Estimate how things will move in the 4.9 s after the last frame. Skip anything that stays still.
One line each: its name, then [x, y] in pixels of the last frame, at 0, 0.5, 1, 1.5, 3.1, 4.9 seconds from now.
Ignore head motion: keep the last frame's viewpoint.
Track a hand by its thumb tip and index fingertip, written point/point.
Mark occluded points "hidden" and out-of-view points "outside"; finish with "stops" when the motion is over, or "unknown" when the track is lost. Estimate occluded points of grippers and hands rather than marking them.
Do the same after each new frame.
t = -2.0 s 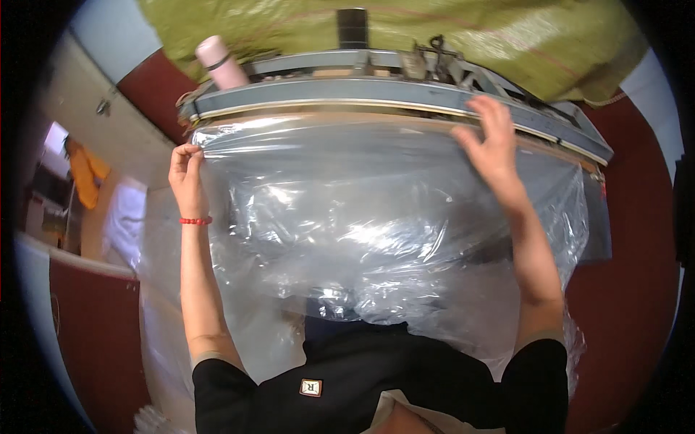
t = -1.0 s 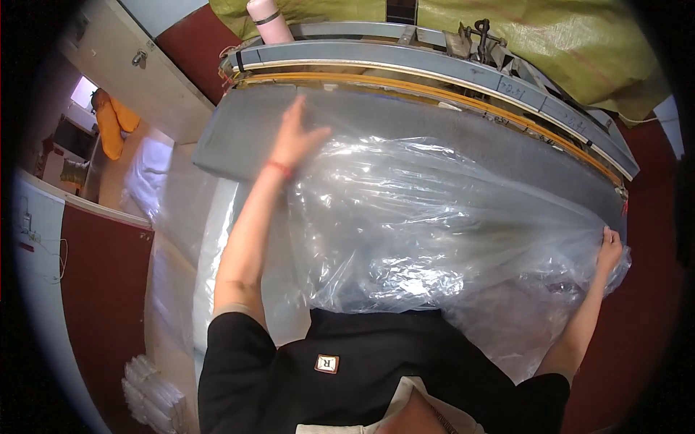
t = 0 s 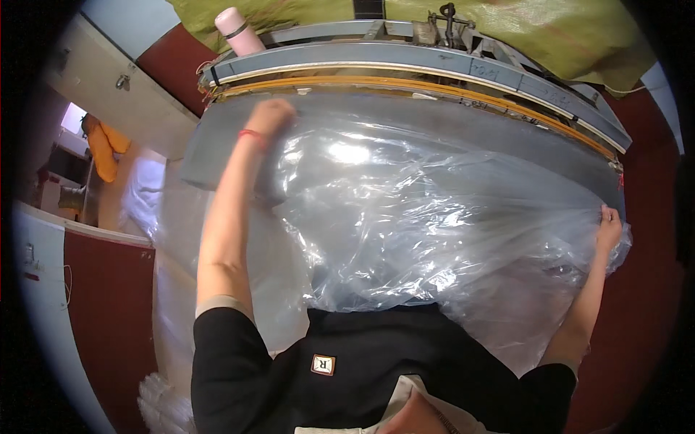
clear plastic sheet: [424, 217] [425, 218] [426, 217] [429, 207] [507, 251] [559, 323]
left hand: [288, 111]/[292, 116] [338, 245]/[343, 239] [297, 123]/[288, 126] [283, 100]/[284, 103] [395, 261]/[410, 244] [230, 217]/[229, 209]
right hand: [606, 206]/[607, 212] [607, 203]/[607, 211] [607, 207]/[608, 214] [611, 196]/[609, 199] [543, 297]/[547, 302] unknown

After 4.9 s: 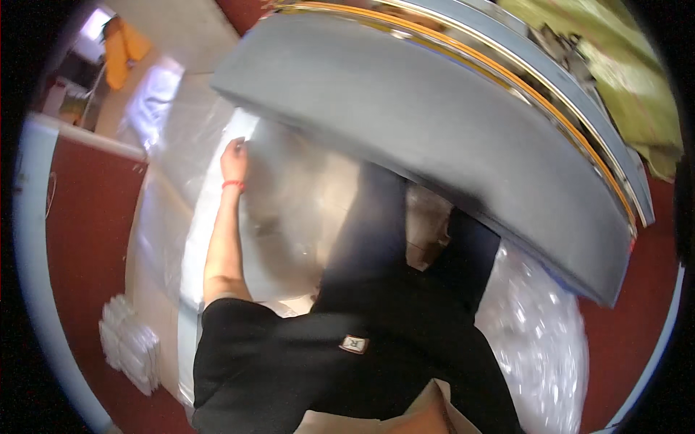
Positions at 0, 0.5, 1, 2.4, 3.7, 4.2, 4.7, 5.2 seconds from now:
clear plastic sheet: [532, 336] [516, 322] hidden hidden hidden hidden hidden hidden
clear plastic sheet: [266, 217] [255, 226] [235, 202] [434, 163] [367, 154] [347, 161] [342, 172] [274, 223]
left hand: [242, 148]/[242, 138] [214, 174]/[213, 173] [359, 207]/[358, 201] [314, 53]/[297, 38] [187, 168]/[174, 163] [192, 323]/[186, 326] [193, 329]/[193, 331] [146, 299]/[146, 294]
right hand: [586, 420]/[587, 419] [630, 263]/[641, 253] [384, 241]/[378, 172] [626, 262]/[628, 262] [634, 165]/[629, 152] unknown

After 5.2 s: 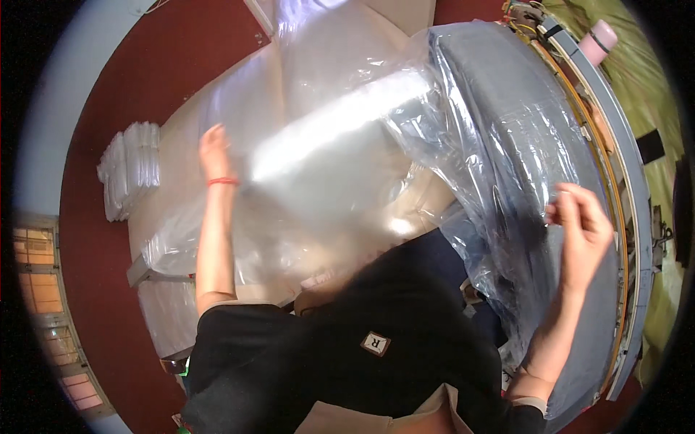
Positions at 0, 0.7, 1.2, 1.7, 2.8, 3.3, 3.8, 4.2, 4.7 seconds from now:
clear plastic sheet: [402, 179] [477, 197] [523, 237] [529, 274] [527, 272] [520, 273] [519, 253] [474, 206] [472, 217]
left hand: [218, 135]/[219, 131] [614, 87]/[613, 81] [666, 139]/[660, 140] [571, 139]/[563, 139] [552, 124]/[545, 126] [555, 128]/[547, 130] [544, 130]/[541, 131] outside [534, 118]/[542, 104]
right hand: [566, 198]/[563, 187] [572, 318]/[569, 320] [549, 389]/[551, 385] [578, 415]/[581, 412] [597, 387]/[597, 390] [589, 382]/[587, 389] [596, 372]/[596, 374] [592, 383]/[590, 387] [569, 413]/[565, 416]

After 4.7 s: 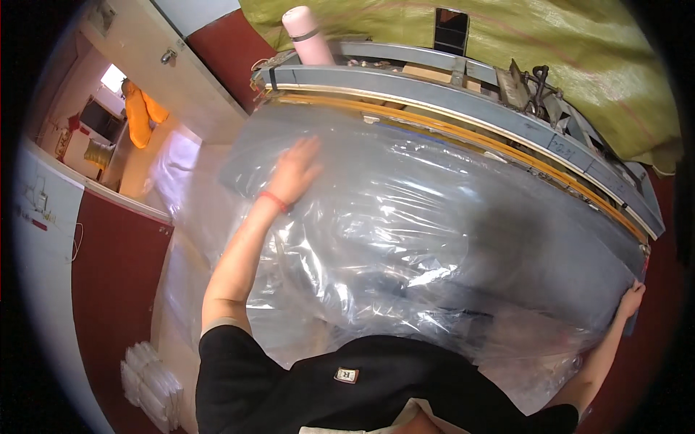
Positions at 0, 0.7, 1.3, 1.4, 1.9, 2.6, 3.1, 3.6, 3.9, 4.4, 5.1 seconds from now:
clear plastic sheet: [402, 244] [420, 273] [430, 274] [430, 275] [483, 258] [492, 243] [471, 255] [386, 279] [378, 291] [409, 305] [482, 289]
left hand: [321, 165]/[320, 145] [337, 168]/[331, 163] [356, 148]/[351, 143] [355, 149]/[351, 142] [302, 108]/[305, 116] [305, 96]/[303, 104] [305, 112]/[307, 113] [264, 188]/[264, 184] [272, 222]/[276, 213] [214, 200]/[219, 192] [263, 122]/[254, 121]
right hand: [638, 282]/[638, 286] [639, 331]/[639, 333] [634, 343]/[634, 344] [635, 341]/[635, 342] [651, 270]/[652, 269] [646, 242]/[643, 241] [646, 256]/[646, 255] [488, 187]/[503, 155] [419, 191]/[423, 191] [649, 311]/[648, 311] [637, 295]/[638, 300]

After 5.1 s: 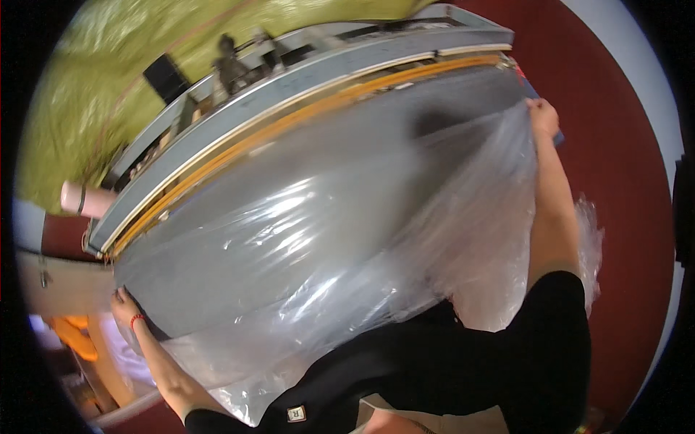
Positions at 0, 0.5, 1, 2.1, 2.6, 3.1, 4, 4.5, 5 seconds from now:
clear plastic sheet: [353, 260] [390, 243] [361, 234] [272, 312] [285, 277] [295, 272] [328, 217] [308, 252] [257, 340]
left hand: [123, 284]/[120, 288] [465, 175]/[458, 173] [449, 298]/[463, 291] [74, 355]/[69, 354] [165, 279]/[156, 268] [152, 253]/[149, 254] [118, 251]/[123, 252] [124, 267]/[124, 264] [151, 361]/[148, 359]
right hand: [530, 102]/[536, 104] [521, 95]/[523, 97] [517, 95]/[518, 95] [523, 92]/[527, 94] [524, 93]/[528, 96] [549, 93]/[546, 92] [495, 56]/[497, 57] [516, 71]/[518, 72] [196, 259]/[165, 232]

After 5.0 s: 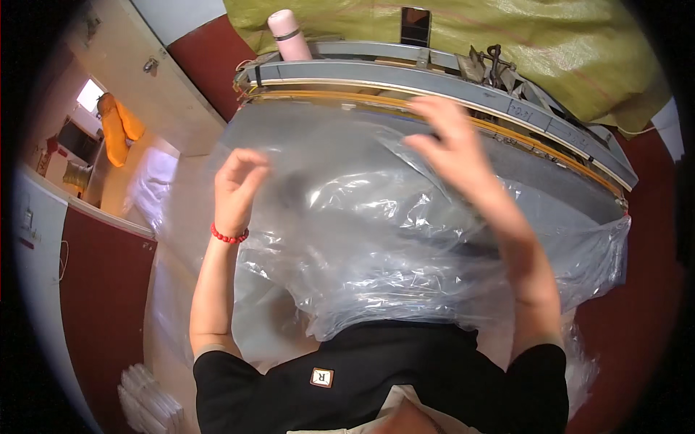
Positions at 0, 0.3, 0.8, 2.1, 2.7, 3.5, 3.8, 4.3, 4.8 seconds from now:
clear plastic sheet: [386, 233] [379, 248] [420, 278] [496, 257] [496, 265] [425, 234] [422, 236] [424, 238] [462, 228]
left hand: [264, 168]/[264, 164] [267, 220]/[270, 218] [232, 212]/[236, 211] [565, 299]/[575, 282] [580, 304]/[581, 303] [274, 169]/[274, 149] [349, 175]/[346, 144] [330, 135]/[320, 123] [295, 95]/[297, 98]
right hand: [415, 142]/[417, 107] [402, 146]/[404, 149] [638, 288]/[634, 295] [623, 250]/[623, 252] [623, 247]/[623, 252] [624, 249]/[626, 253] [624, 243]/[625, 247] [633, 255]/[632, 255] [645, 236]/[641, 235]

